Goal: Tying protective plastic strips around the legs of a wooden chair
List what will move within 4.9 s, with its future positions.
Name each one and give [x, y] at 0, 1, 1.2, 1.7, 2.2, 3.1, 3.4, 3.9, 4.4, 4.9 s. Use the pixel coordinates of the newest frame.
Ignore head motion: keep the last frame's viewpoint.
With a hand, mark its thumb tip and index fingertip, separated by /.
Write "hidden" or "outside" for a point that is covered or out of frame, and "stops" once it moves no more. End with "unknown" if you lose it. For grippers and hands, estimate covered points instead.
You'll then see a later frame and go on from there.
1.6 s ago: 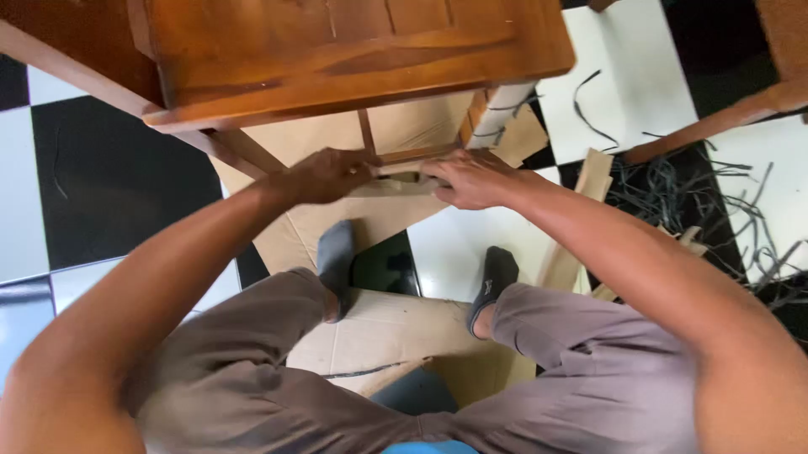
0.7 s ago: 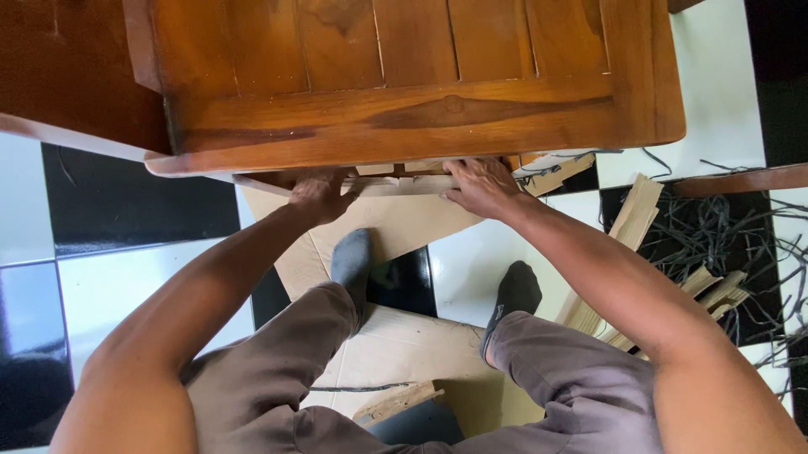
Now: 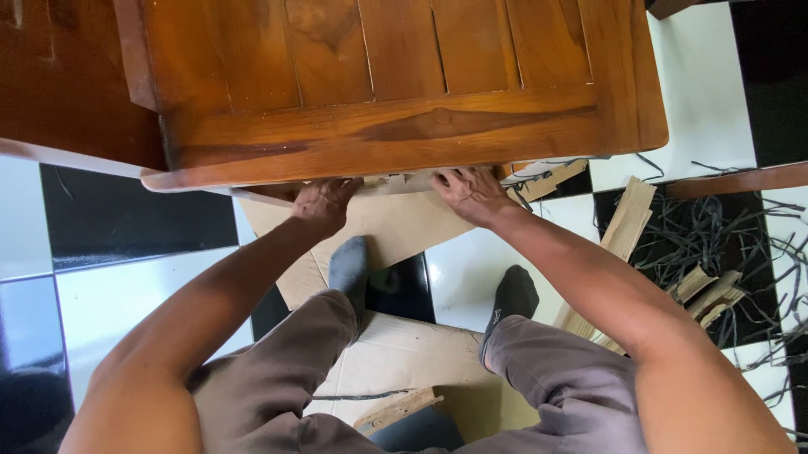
cardboard sleeve: [394, 184] [426, 193] [438, 206] [494, 305] stops
long folded cardboard piece: [617, 240] [617, 240] [617, 240] [597, 265] [590, 284] [717, 419] [748, 422] stops
tangled bunch of black plastic strips: [688, 237] [688, 237] [688, 237] [688, 237] [688, 237] [688, 237] [688, 237] [678, 239] [582, 253] [546, 262]
left hand: [342, 195]/[360, 181] [389, 200]/[396, 171] [409, 216]/[416, 198] [466, 250]/[462, 240] [512, 334]/[524, 315] [545, 326]/[553, 306] [530, 349]/[536, 326] [483, 370]/[496, 343] [489, 351]/[500, 326] [504, 302]/[511, 278]
right hand: [448, 182]/[435, 177] [472, 204]/[452, 194] [511, 236]/[495, 228] [554, 295]/[558, 288] [530, 318]/[541, 300] [598, 358]/[627, 365] [591, 292]/[635, 303] [644, 253]/[710, 263] [569, 275]/[590, 262] [542, 280]/[544, 279]

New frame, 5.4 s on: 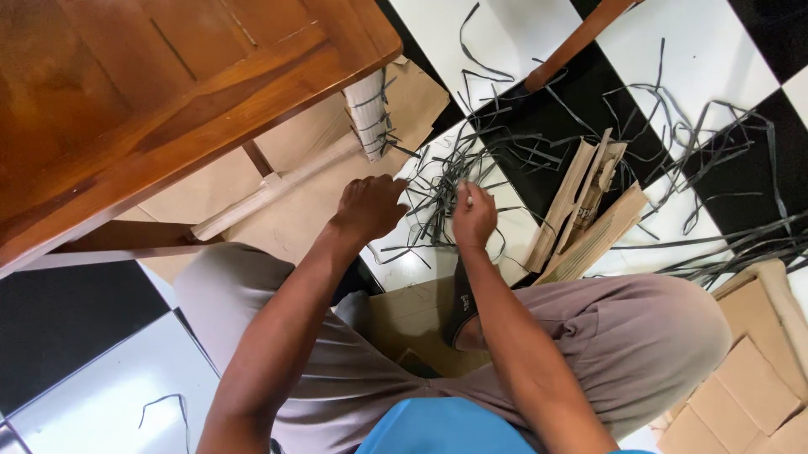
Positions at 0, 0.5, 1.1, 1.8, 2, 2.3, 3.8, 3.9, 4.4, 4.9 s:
black plastic strip: [465, 189] [405, 172] [371, 168] [354, 150] [351, 147] [353, 151] [356, 142] stops
left hand: [402, 208]/[402, 188] [397, 159]/[399, 164] [347, 151]/[340, 130] [344, 139]/[344, 150] [340, 130]/[340, 141] [335, 122]/[336, 135] [361, 144]/[353, 145] [358, 150]/[351, 145] [352, 136]/[355, 144] [354, 138]/[354, 143]
right hand: [461, 186]/[461, 185] [407, 179]/[399, 179] [385, 181]/[382, 185] [354, 151]/[352, 143] [354, 151]/[349, 144] [361, 160]/[353, 153] [389, 145]/[383, 151] [379, 162]/[376, 164] [355, 153]/[361, 134] [353, 150]/[358, 153]

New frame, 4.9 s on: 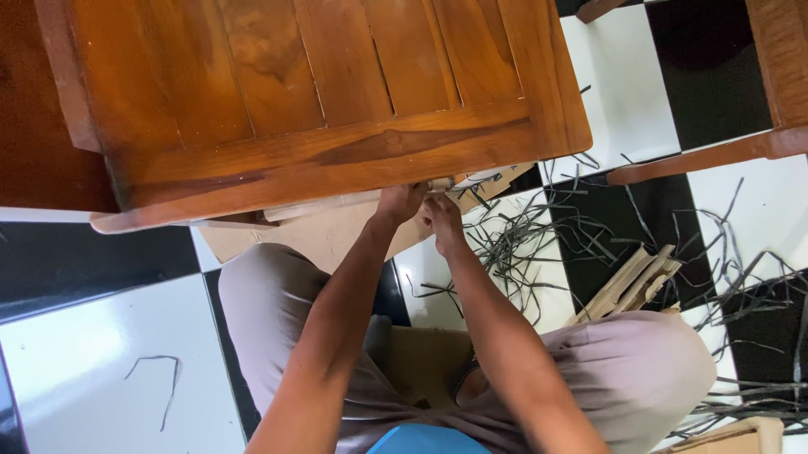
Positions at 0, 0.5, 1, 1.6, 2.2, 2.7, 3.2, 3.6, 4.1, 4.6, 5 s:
left hand: [425, 185]/[423, 188] [423, 185]/[420, 183] [422, 178]/[424, 174] [427, 199]/[433, 191] [422, 194]/[429, 190] [423, 190]/[427, 185] [423, 197]/[426, 192] [425, 193]/[422, 195] [426, 196]/[422, 195] [429, 174]/[424, 184] [408, 180]/[410, 180]
right hand: [423, 199]/[427, 204] [432, 212]/[431, 206] [433, 220]/[427, 207] [433, 202]/[431, 198] [440, 197]/[447, 196] [431, 203]/[428, 199] [432, 196]/[430, 195] [434, 194]/[433, 195] [438, 192]/[436, 197] [434, 193]/[434, 199] [433, 204]/[430, 206]

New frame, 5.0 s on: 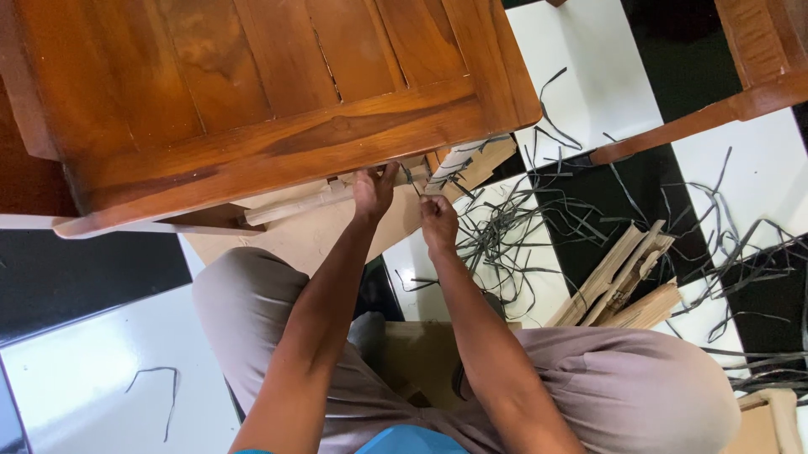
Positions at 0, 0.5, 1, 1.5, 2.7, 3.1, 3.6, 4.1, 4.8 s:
left hand: [395, 175]/[398, 175] [394, 169]/[397, 167] [404, 173]/[401, 172] [405, 175]/[405, 173] [405, 183]/[408, 176] [406, 183]/[408, 180] [408, 181]/[409, 178] [412, 181]/[406, 181] [401, 174]/[396, 173]
right hand: [422, 198]/[420, 201] [421, 204]/[419, 207] [413, 199]/[413, 192] [415, 191]/[415, 188] [414, 183]/[420, 181] [415, 189]/[412, 180] [416, 190]/[416, 183] [411, 181]/[412, 182] [420, 190]/[418, 187]

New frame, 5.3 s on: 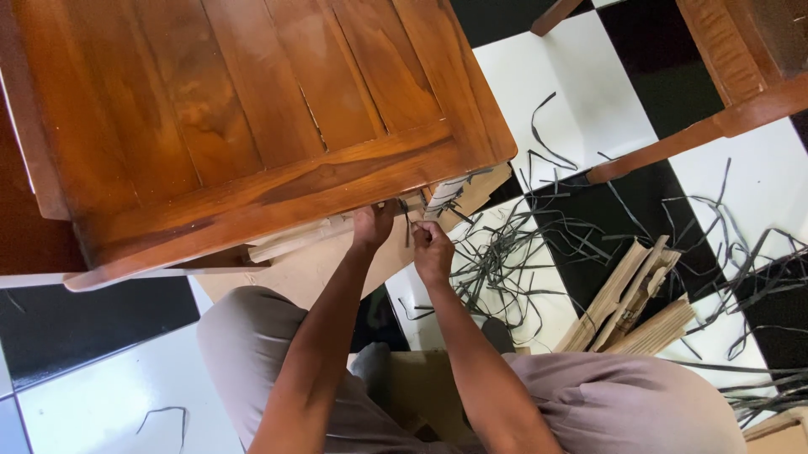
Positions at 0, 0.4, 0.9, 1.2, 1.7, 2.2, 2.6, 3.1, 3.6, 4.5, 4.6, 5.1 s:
black plastic strip: [407, 216] [408, 215] [405, 216] [405, 217] [409, 233] [402, 227] stops
black plastic strip: hidden hidden hidden hidden hidden hidden hidden hidden hidden [429, 308] [426, 312] [442, 296]
left hand: [385, 205]/[391, 197] [404, 201]/[396, 205] [397, 198]/[388, 192] [396, 199]/[392, 198] [413, 212]/[404, 208] [467, 293]/[461, 292] [447, 320]/[443, 319] [441, 327]/[440, 323] [442, 321]/[442, 316] [442, 286]/[441, 281] [442, 286]/[442, 279] [443, 290]/[451, 273]
right hand: [417, 228]/[414, 228] [420, 234]/[416, 234] [413, 233]/[409, 239] [426, 258]/[423, 266] [454, 292]/[452, 291] [473, 305]/[476, 293] [475, 305]/[478, 293] [484, 305]/[483, 290] [482, 294]/[480, 287] [428, 310]/[429, 308] [426, 318]/[425, 317] [446, 299]/[444, 296]

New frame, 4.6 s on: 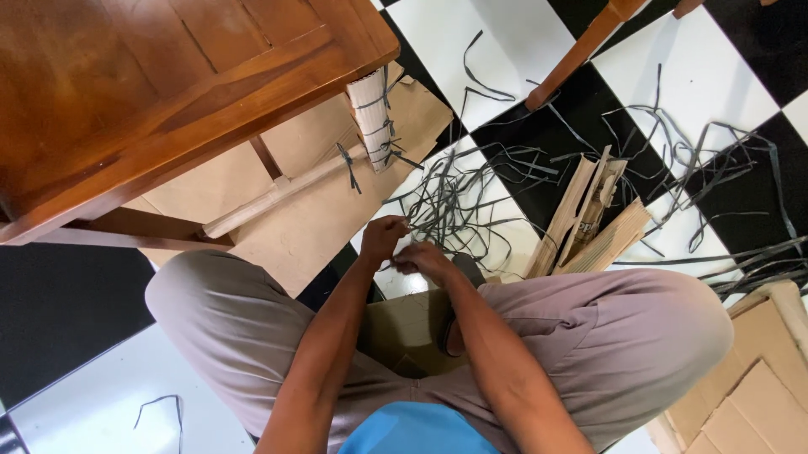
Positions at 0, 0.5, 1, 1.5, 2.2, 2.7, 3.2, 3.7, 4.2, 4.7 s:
black plastic strip: [395, 253] [408, 235] [405, 231] [422, 245] [421, 251] [417, 238] [385, 237] [321, 257] [347, 261] [345, 242]
left hand: [405, 225]/[406, 221] [406, 227]/[411, 211] [410, 231]/[411, 222] [419, 251]/[423, 247] [420, 261]/[420, 256] [420, 257]/[416, 258] [378, 225]/[380, 221] [316, 250]/[317, 250] [266, 217]/[266, 211] [289, 197]/[287, 183]
right hand: [396, 258]/[396, 258] [413, 239]/[413, 238] [434, 208]/[428, 201] [450, 204]/[442, 204] [442, 210]/[434, 216] [417, 214]/[421, 207] [384, 230]/[384, 224] [327, 263]/[329, 264] [340, 251]/[340, 251] [336, 229]/[335, 229]

